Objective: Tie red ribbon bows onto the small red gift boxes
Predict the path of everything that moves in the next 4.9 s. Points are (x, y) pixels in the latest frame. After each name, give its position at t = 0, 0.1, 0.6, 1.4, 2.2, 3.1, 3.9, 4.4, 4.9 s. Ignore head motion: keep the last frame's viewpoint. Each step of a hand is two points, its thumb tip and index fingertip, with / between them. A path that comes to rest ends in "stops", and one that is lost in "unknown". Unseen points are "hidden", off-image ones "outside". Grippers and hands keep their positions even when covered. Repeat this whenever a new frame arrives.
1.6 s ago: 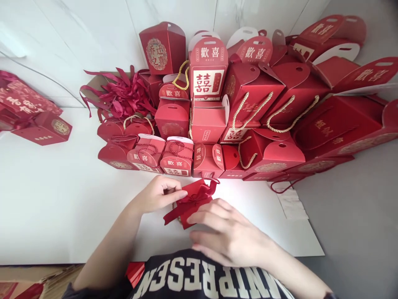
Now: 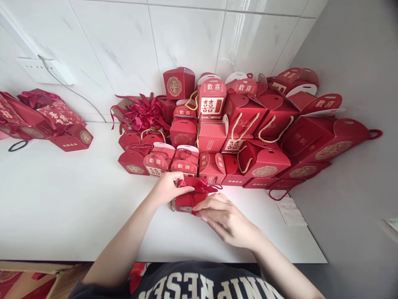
red gift box with ribbon bow: (190, 195) (192, 193) (198, 189) (205, 189) (203, 186) (203, 180) (203, 194) (202, 199) (202, 191)
left hand: (195, 189)/(179, 188) (195, 189)/(179, 188) (198, 194)/(191, 185) (201, 196)/(198, 195) (195, 190)/(184, 197) (191, 181)/(179, 192) (203, 198)/(189, 198) (192, 196)/(179, 200) (196, 189)/(184, 195)
right hand: (205, 220)/(195, 219) (208, 231)/(201, 236) (205, 187)/(202, 183) (209, 186)/(218, 197) (211, 186)/(218, 197) (212, 181)/(218, 194) (211, 184)/(216, 198) (215, 184)/(211, 187) (190, 225)/(179, 214)

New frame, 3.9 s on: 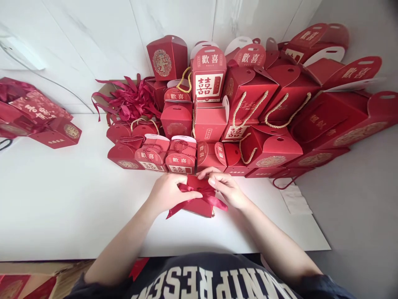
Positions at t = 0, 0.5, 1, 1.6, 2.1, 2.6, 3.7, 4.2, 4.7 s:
red gift box with ribbon bow: (198, 198) (198, 204) (197, 194) (197, 201) (174, 209) (48, 169) outside stops
red gift box with red cord handles: (124, 154) (124, 154) (124, 154) (124, 154) (124, 154) (124, 154) (112, 155) (143, 205) (205, 193)
left hand: (201, 194)/(186, 194) (189, 194)/(175, 199) (193, 186)/(180, 192) (180, 188)/(179, 177) (176, 219)/(165, 181) (56, 162)/outside (100, 136)/(98, 137) (131, 185)/(139, 183) (183, 171)/(173, 182)
right hand: (208, 180)/(215, 194) (213, 180)/(209, 183) (187, 226)/(175, 214) (228, 211)/(223, 208) (211, 225)/(202, 214) (215, 215)/(209, 215) (210, 195)/(203, 194) (207, 201)/(194, 182) (210, 192)/(217, 192)

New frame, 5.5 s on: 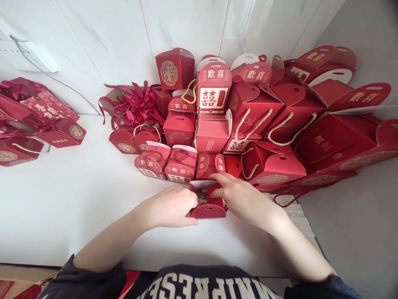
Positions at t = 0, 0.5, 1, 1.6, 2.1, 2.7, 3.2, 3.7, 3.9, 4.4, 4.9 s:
red gift box with red cord handles: (208, 202) (201, 201) (203, 204) (203, 204) (203, 204) (203, 204) (203, 204) (203, 202) (206, 211) stops
red satin ribbon: hidden hidden hidden (147, 159) (221, 177) (234, 169) (298, 189) (270, 221) (258, 234) (220, 230) (218, 233)
left hand: (197, 223)/(188, 220) (196, 208)/(188, 211) unknown
right hand: (225, 195)/(211, 201) (211, 196)/(210, 202) (210, 196)/(208, 198) (208, 193)/(199, 179) (229, 178)/(228, 193) (290, 133)/(276, 152) unknown

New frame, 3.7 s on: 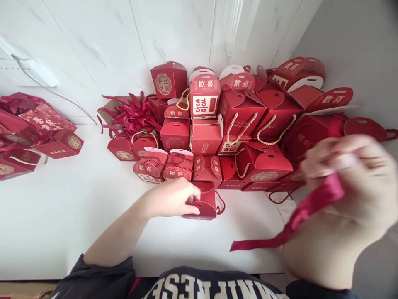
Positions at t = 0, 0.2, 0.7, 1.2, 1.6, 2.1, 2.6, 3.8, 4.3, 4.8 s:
red gift box with red cord handles: (201, 202) (204, 209) (204, 209) (204, 209) (201, 207) (200, 204) (197, 203) (199, 204) (199, 209) (200, 209)
red satin ribbon: (259, 212) (250, 225) (218, 227) (216, 231) (212, 226) (226, 210) (201, 193) (186, 180) (202, 215) (201, 218)
left hand: (198, 211)/(190, 209) (202, 208)/(193, 210) (202, 213)/(204, 211) (206, 208)/(201, 216) (202, 199)/(198, 206) (191, 197)/(194, 189) (185, 185)/(193, 182) (166, 167)/(164, 170) (177, 176)/(183, 175) (184, 190)/(192, 190)

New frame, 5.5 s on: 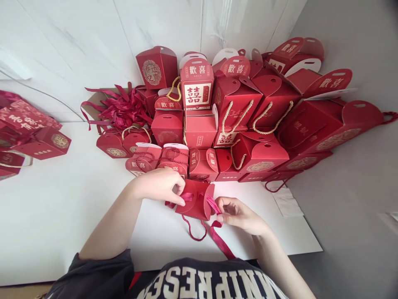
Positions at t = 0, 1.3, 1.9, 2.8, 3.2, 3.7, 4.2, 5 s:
red gift box with red cord handles: (195, 200) (203, 196) (202, 198) (201, 195) (201, 195) (201, 195) (203, 201) (207, 203)
red satin ribbon: (208, 205) (193, 193) (202, 190) (208, 154) (207, 153) (209, 155) (222, 168) (223, 163)
left hand: (186, 204)/(174, 198) (156, 196)/(142, 193) (173, 162)/(176, 177) (211, 155)/(214, 153) (210, 153)/(209, 157) (213, 156)/(209, 161) (202, 211)/(219, 182) (209, 208)/(212, 192)
right hand: (216, 218)/(225, 215) (229, 175)/(226, 172) (235, 152)/(236, 143) (216, 145)/(221, 127) (224, 137)/(221, 130) (214, 144)/(216, 152) (237, 152)/(239, 160) (238, 142)/(243, 155)

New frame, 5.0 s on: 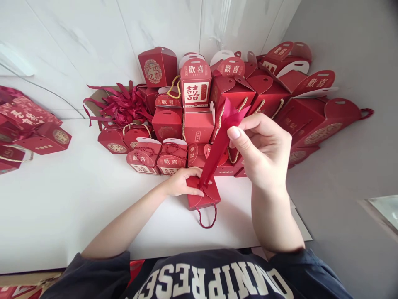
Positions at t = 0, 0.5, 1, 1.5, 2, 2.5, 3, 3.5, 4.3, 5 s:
red gift box with red cord handles: (203, 193) (214, 198) (213, 198) (204, 194) (208, 197) (207, 196) (207, 194) (207, 193) (200, 196) (203, 197)
red satin ribbon: (217, 148) (229, 150) (231, 152) (230, 156) (197, 162) (196, 168) (198, 167) (223, 201) (191, 169) (203, 179)
left hand: (206, 198)/(209, 184) (216, 193)/(219, 192) (215, 196)/(217, 193) (205, 192)/(207, 188) (209, 189)/(208, 187) (209, 192)/(210, 191) (209, 192)/(208, 192) (209, 188)/(208, 193) (206, 191)/(197, 195) (204, 190)/(195, 195)
right hand: (229, 128)/(234, 141) (243, 124)/(246, 136) (245, 134)/(247, 143) (247, 145)/(252, 155) (189, 137)/(190, 149) (218, 185)/(212, 184) (215, 171)/(214, 182) (236, 193)/(232, 188) (183, 193)/(194, 191) (210, 177)/(205, 176)

